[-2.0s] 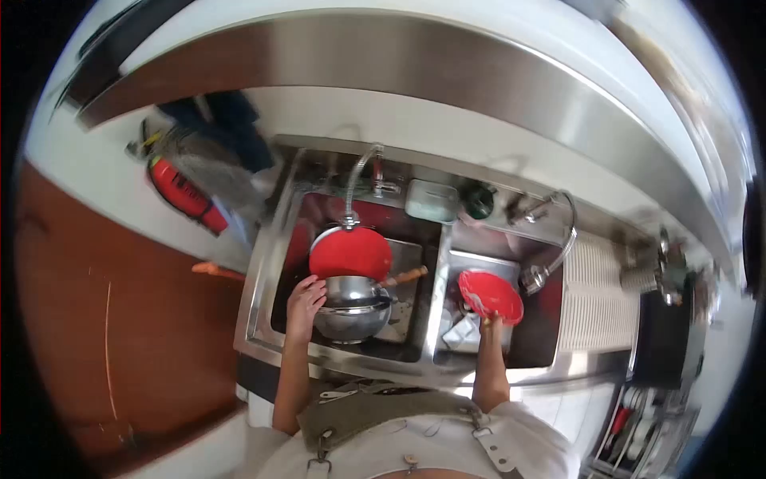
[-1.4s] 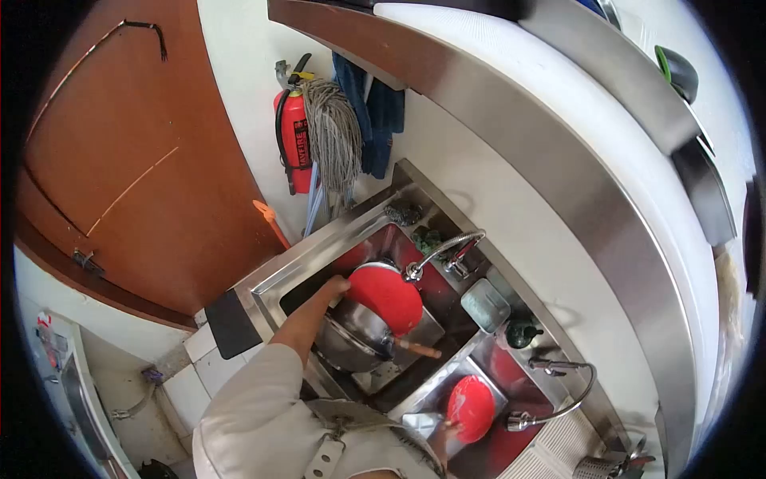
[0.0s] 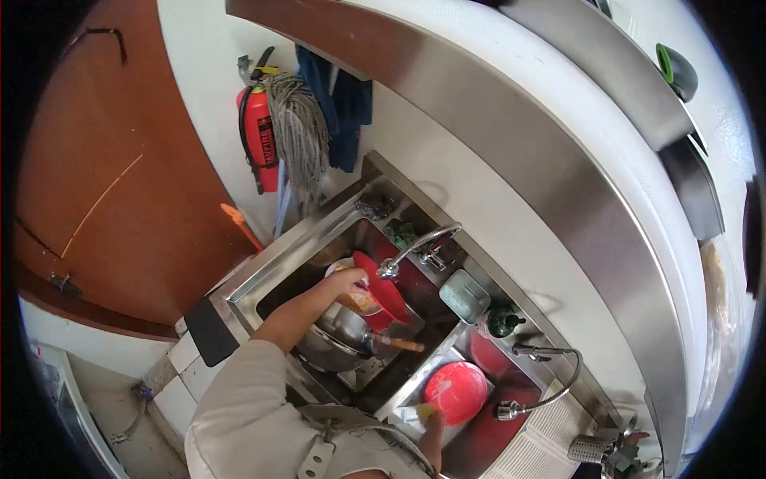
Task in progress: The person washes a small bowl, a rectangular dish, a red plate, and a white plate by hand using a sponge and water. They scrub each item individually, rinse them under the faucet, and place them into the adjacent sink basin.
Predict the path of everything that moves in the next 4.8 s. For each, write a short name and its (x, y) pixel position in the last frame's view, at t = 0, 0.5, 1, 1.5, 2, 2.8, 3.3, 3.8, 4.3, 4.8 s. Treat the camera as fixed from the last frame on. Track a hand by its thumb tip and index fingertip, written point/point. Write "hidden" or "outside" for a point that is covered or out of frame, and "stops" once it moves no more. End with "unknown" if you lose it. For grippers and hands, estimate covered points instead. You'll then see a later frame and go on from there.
large red plate: (381, 289) (373, 285) (371, 287) (374, 298) (368, 284) (306, 310) (338, 313) (362, 329) (376, 336) (436, 326)
yellow sponge: (425, 412) (467, 280) (396, 303) (368, 277) (394, 324) (457, 266) (327, 318) (368, 335) (448, 361) hidden
gooseneck faucet spout: (420, 242) (420, 242) (420, 242) (415, 233) (431, 256) (437, 249) stops
left hand: (368, 280)/(369, 280) (351, 287)/(356, 285) (356, 291)/(362, 288) (357, 292)/(364, 290) (357, 297)/(359, 298) (271, 324)/(280, 317) (289, 349)/(305, 320) (306, 357)/(321, 343) (303, 342)/(321, 331) (381, 372)/(385, 351)
right hand: (434, 404)/(431, 405) (472, 269)/(461, 261) (401, 277)/(404, 262) (381, 256)/(383, 243) (400, 300)/(400, 291) (460, 255)/(448, 250) (316, 342)/(329, 326) (360, 352)/(362, 324) (430, 375)/(445, 358) (431, 388)/(453, 376)

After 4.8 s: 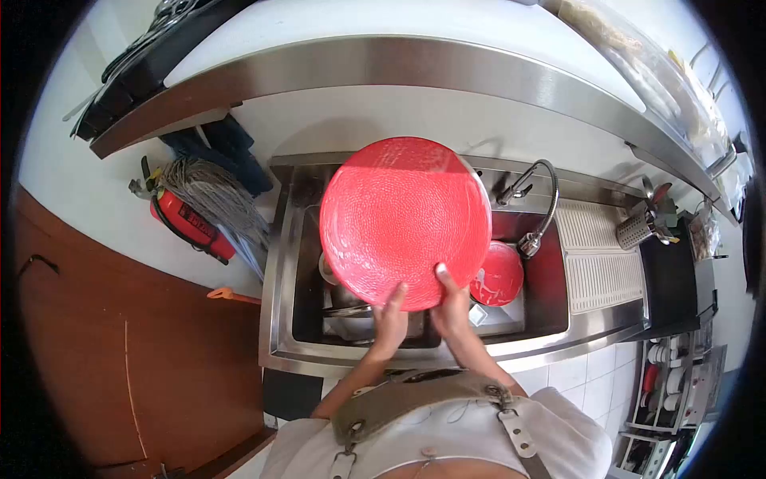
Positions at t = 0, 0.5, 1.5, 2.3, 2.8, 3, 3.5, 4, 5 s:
large red plate: (405, 223) (402, 204) (428, 255) (515, 284) (504, 271) (504, 271) (499, 273) (494, 275) (489, 271)
left hand: (402, 290)/(392, 274) (362, 265)/(363, 250) (368, 271)/(365, 258) (449, 277)/(439, 264) (415, 318)/(401, 308) (414, 334)/(403, 321) (394, 333)/(382, 318) (362, 277)/(351, 260) (348, 216)/(345, 209)
right hand: (441, 267)/(453, 249) (423, 261)/(439, 241) (458, 273)/(427, 265) (527, 300)/(532, 290) (507, 293)/(510, 287) (505, 290)/(509, 284) (505, 293)/(500, 293) (494, 301)/(490, 300) (393, 212)/(387, 203)

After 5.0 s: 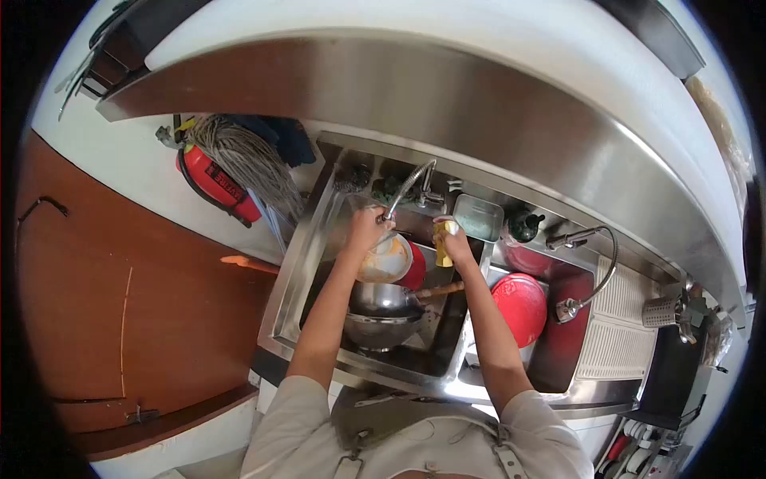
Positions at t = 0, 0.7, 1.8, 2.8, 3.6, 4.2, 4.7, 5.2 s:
yellow sponge: (444, 241) (474, 300) (477, 320) (480, 332) (480, 335) (484, 342) stops
left hand: (392, 223)/(390, 214) (390, 228)/(386, 218) (376, 222)/(375, 213) (400, 246)/(400, 237) (412, 234)/(410, 227) (406, 228)/(406, 222) (406, 237)/(405, 229) (412, 239)/(410, 231)
right hand: (441, 231)/(437, 220) (474, 292)/(473, 274) (478, 311)/(477, 296) (481, 323)/(480, 309) (482, 328)/(481, 314) (486, 335)/(485, 322) (490, 341)/(489, 331) (484, 336)/(481, 326)

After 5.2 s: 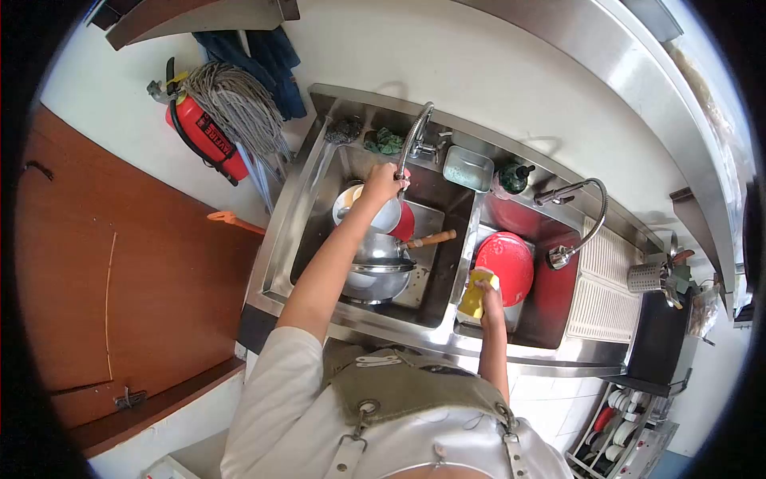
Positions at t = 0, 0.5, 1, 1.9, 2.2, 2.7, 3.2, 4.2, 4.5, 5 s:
yellow sponge: (478, 292) (483, 299) (477, 294) (437, 164) (445, 159) (435, 234) (422, 239) (439, 208) (473, 212) (462, 223)
metal spoon: (356, 204) (356, 204) (356, 204) (356, 204) (356, 204) (352, 197) (375, 204) (425, 223) (428, 209) (445, 235)
chrome faucet handle: (444, 138) (444, 138) (444, 138) (425, 150) (429, 148) (435, 144) (441, 140) stops
left hand: (407, 183)/(404, 176) (388, 185)/(388, 176) (379, 179)/(381, 170) (368, 176)/(370, 159) (360, 206)/(362, 206) (348, 205)/(351, 204) (376, 199)/(376, 199) (421, 237)/(423, 233) (416, 235)/(422, 231) (439, 245)/(442, 253)
right hand: (479, 282)/(476, 272) (486, 289)/(483, 280) (479, 284)/(476, 276) (439, 154)/(427, 149) (447, 147)/(437, 138) (436, 227)/(424, 218) (423, 231)/(412, 222) (442, 224)/(448, 207) (474, 212)/(479, 198) (461, 210)/(457, 203)

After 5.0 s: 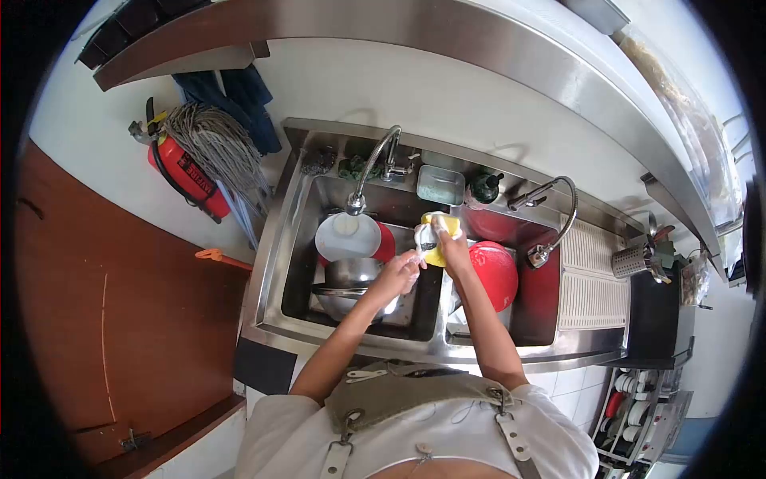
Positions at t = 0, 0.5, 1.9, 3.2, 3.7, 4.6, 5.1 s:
yellow sponge: (439, 237) (447, 232) (434, 291) (470, 311) (472, 306) (459, 264) (419, 185)
metal spoon: (423, 249) (432, 246) (416, 272) (479, 300) (474, 286) hidden hidden
left hand: (419, 260)/(423, 268) (423, 271)/(422, 280) (411, 255)/(415, 253) (337, 240)/(333, 243) (349, 228)/(345, 233) (344, 240)/(349, 242) (343, 236)/(348, 238)
right hand: (437, 225)/(432, 219) (448, 223)/(446, 216) (428, 291)/(424, 290) (477, 295)/(466, 301) (479, 281)/(471, 287) (460, 260)/(468, 249) (423, 167)/(409, 174)

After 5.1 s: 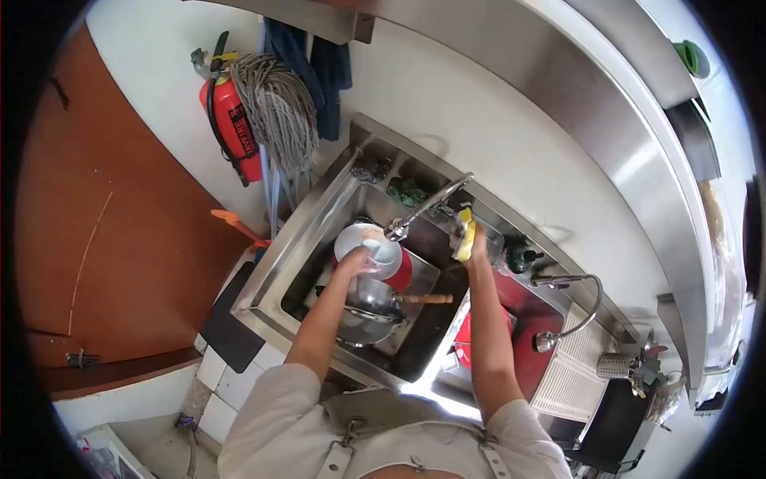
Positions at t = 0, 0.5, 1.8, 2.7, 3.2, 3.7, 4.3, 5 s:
yellow sponge: (463, 235) (449, 252) (437, 272) (441, 291) (433, 295) (430, 302) (482, 313) (464, 326)
small white bowl: (375, 251) (371, 249) (394, 267) (422, 289) (426, 287) (437, 294) (434, 291) (461, 317)
left hand: (368, 252)/(371, 254) (359, 247)/(361, 248) (387, 279)/(389, 270) (426, 275)/(435, 261) (422, 268)/(436, 257) (421, 275)/(444, 274) (428, 270)/(440, 266) (470, 299)/(471, 296)
right hand: (474, 218)/(458, 220) (460, 232)/(452, 220) (445, 269)/(445, 259) (437, 297)/(446, 291) (434, 300)/(443, 289) (428, 312)/(441, 302) (472, 314)/(484, 306) (464, 318)/(467, 309)

